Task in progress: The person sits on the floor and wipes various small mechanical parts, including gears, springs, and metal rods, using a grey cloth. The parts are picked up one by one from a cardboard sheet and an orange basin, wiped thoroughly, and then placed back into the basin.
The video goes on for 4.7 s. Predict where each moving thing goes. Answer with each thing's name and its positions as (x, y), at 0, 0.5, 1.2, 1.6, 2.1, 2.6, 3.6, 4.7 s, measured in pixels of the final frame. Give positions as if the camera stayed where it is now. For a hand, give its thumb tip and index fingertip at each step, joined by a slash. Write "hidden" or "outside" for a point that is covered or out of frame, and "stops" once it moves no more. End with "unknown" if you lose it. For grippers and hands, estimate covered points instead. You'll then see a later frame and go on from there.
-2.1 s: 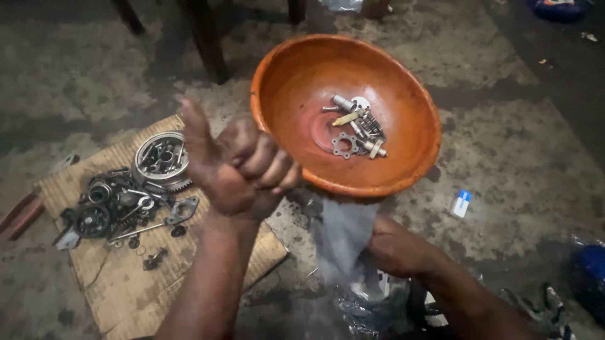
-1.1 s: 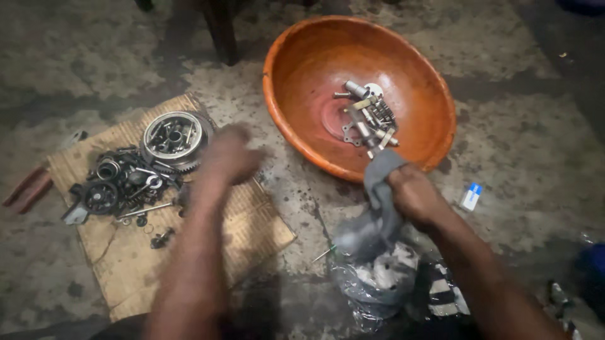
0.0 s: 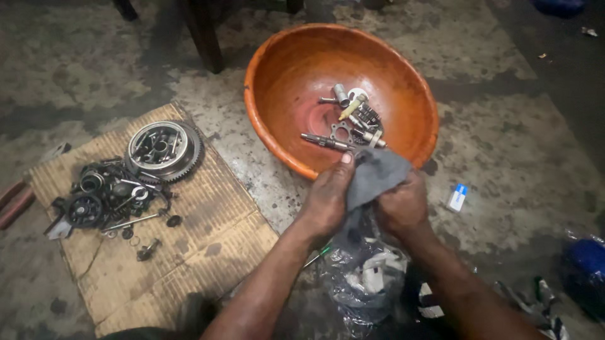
grey cloth: (374, 179) (406, 179) (398, 159) (370, 182) (345, 209) (385, 180) (360, 191) (373, 215)
oval metal flange: hidden (326, 168) (337, 162) (342, 159) (322, 155) (334, 155) (355, 156) (380, 132)
left hand: (345, 155)/(372, 161) (311, 141)/(329, 141) (365, 169)/(401, 164) (314, 136)/(350, 122) (297, 134)/(332, 129) (363, 163)/(385, 183) (329, 148)/(369, 132) (318, 143)/(332, 137)
right hand: (363, 175)/(360, 158) (395, 167)/(395, 156) (387, 167)/(400, 158) (372, 174)/(379, 161) (358, 199)/(349, 188) (397, 160)/(395, 146) (352, 182)/(369, 150) (371, 158)/(361, 164)

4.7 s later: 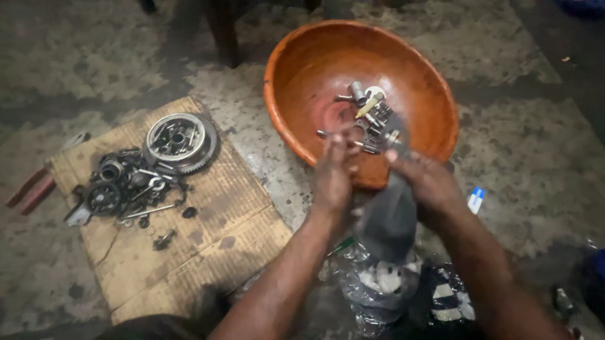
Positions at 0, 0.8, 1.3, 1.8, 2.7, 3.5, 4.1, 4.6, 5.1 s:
grey cloth: (389, 212) (403, 193) (417, 174) (421, 171) (417, 194) (424, 170) (429, 175) (444, 167) (437, 174)
oval metal flange: (396, 128) (367, 136) stops
steel shaft with lever arm: hidden hidden hidden hidden (371, 149) (424, 183) (401, 158) (380, 135) (354, 135)
left hand: (336, 138)/(349, 132) (323, 142)/(319, 132) (179, 182)/(163, 178) (171, 138)/(175, 132) (336, 126)/(343, 140) (415, 181)/(425, 160) (411, 157)/(413, 137) (329, 121)/(333, 110) (349, 132)/(344, 110)
right hand: (389, 155)/(378, 160) (413, 163)/(401, 165) (439, 137)/(418, 148) (462, 135)/(435, 135) (423, 167)/(414, 173) (417, 157)/(413, 148) (416, 163)/(407, 156) (457, 159)/(447, 139) (459, 145)/(440, 143)

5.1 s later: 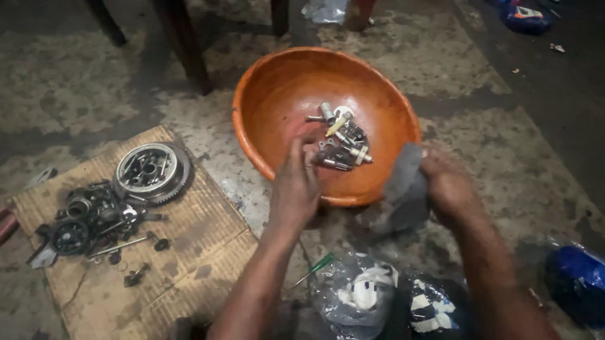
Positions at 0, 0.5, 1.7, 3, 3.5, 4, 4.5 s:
grey cloth: (405, 189) (379, 210) (412, 196) (351, 208) (358, 203) (351, 196) (351, 230)
steel shaft with lever arm: (315, 159) (303, 155) stops
thin dark metal rod: hidden hidden hidden (331, 192) (334, 187) (358, 173) (325, 179)
left hand: (313, 155)/(308, 134) (378, 190)/(381, 190) (132, 214)/(123, 208) (308, 193)/(310, 187) (306, 187)/(308, 186) (302, 164)/(308, 179) (346, 190)/(351, 183)
right hand: (422, 161)/(404, 159) (394, 204)/(389, 176) (448, 171)/(429, 159) (360, 199)/(366, 200) (364, 195)/(361, 189) (371, 189)/(363, 177) (361, 191)/(347, 179)

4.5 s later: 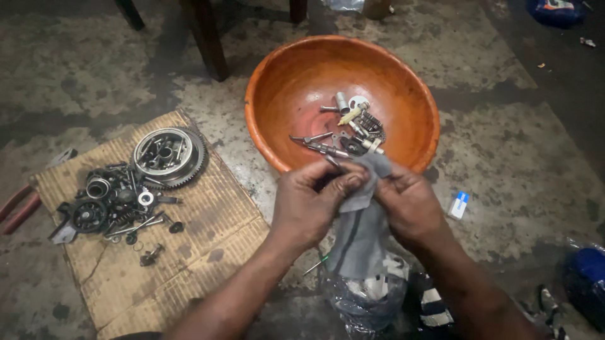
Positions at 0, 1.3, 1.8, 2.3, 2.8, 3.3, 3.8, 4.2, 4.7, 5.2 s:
grey cloth: (361, 217) (384, 218) (393, 232) (418, 197) (419, 198) (395, 196) (354, 227) (376, 235) (368, 229) (372, 228)
long curved black chain guide: hidden hidden hidden hidden (116, 190) (242, 165) (331, 172) (357, 174) (358, 171) (360, 166)
left hand: (359, 176)/(364, 170) (369, 184)/(368, 175) (221, 146)/(211, 140) (175, 196)/(174, 197) (72, 161)/(76, 159) (192, 123)/(205, 131) (305, 130)/(314, 134) (340, 145)/(351, 145) (346, 165)/(358, 155) (361, 173)/(368, 169)
right hand: (373, 180)/(359, 168) (404, 177)/(397, 187) (415, 191)/(399, 185) (451, 169)/(442, 168) (446, 170)/(440, 164) (434, 183)/(421, 175) (363, 206)/(353, 205) (378, 193)/(370, 194) (374, 202)/(363, 186) (375, 191)/(367, 186)

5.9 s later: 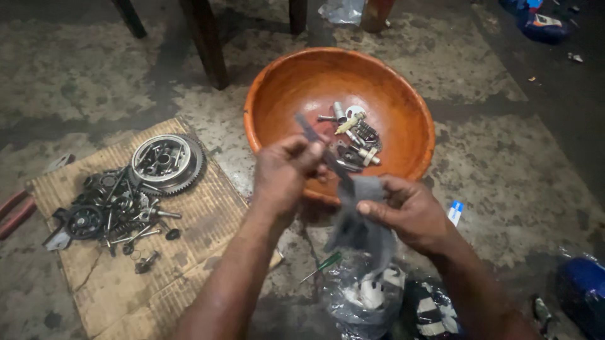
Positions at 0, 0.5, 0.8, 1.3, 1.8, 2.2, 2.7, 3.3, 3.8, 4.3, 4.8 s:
grey cloth: (361, 219) (355, 236) (406, 194) (380, 197) (363, 228) (369, 216) (375, 242) (370, 247) (367, 270) (357, 263) (357, 263)
long curved black chain guide: (333, 162) (342, 181) (296, 172) (322, 186) (349, 194) (298, 170) (293, 169) (292, 168) (312, 182) (301, 175) (298, 176)
left hand: (323, 150)/(331, 149) (313, 144)/(343, 191) (242, 125)/(276, 169) (283, 140)/(304, 188) (340, 166)/(348, 214) (250, 124)/(280, 167) (224, 121)/(264, 141) (228, 120)/(265, 139) (272, 111)/(300, 146) (249, 113)/(282, 140) (244, 110)/(278, 141)
right hand: (366, 204)/(358, 189) (356, 202)/(351, 195) (428, 161)/(413, 155) (408, 163)/(394, 170) (366, 188)/(360, 188) (375, 187)/(367, 187) (371, 214)/(357, 189) (367, 215)/(356, 193) (354, 238)/(343, 238) (357, 223)/(344, 219) (351, 223)/(337, 221)

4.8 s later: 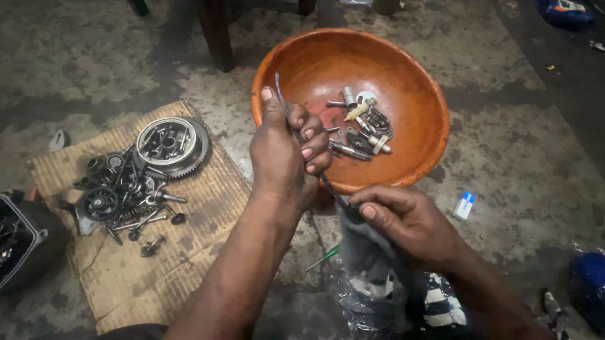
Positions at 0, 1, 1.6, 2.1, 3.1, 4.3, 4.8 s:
grey cloth: (371, 250) (397, 191) (375, 185) (400, 230) (405, 206) (362, 181) (376, 193)
long curved black chain guide: (312, 161) (365, 138) stops
oil pump with black gear: (100, 203) (100, 203) (100, 203) (100, 203) hidden (324, 164) (332, 167)
left hand: (260, 90)/(294, 123) (337, 125)/(340, 128) (386, 163)/(383, 162) (280, 124)/(272, 118) (116, 178)/(81, 183) (304, 146)/(324, 145) (302, 142)/(324, 141)
right hand: (366, 210)/(351, 208) (438, 178)/(414, 150) (378, 193)/(375, 172) (432, 184)/(419, 177) (423, 156)/(408, 170) (350, 219)/(347, 198) (377, 181)/(373, 170)

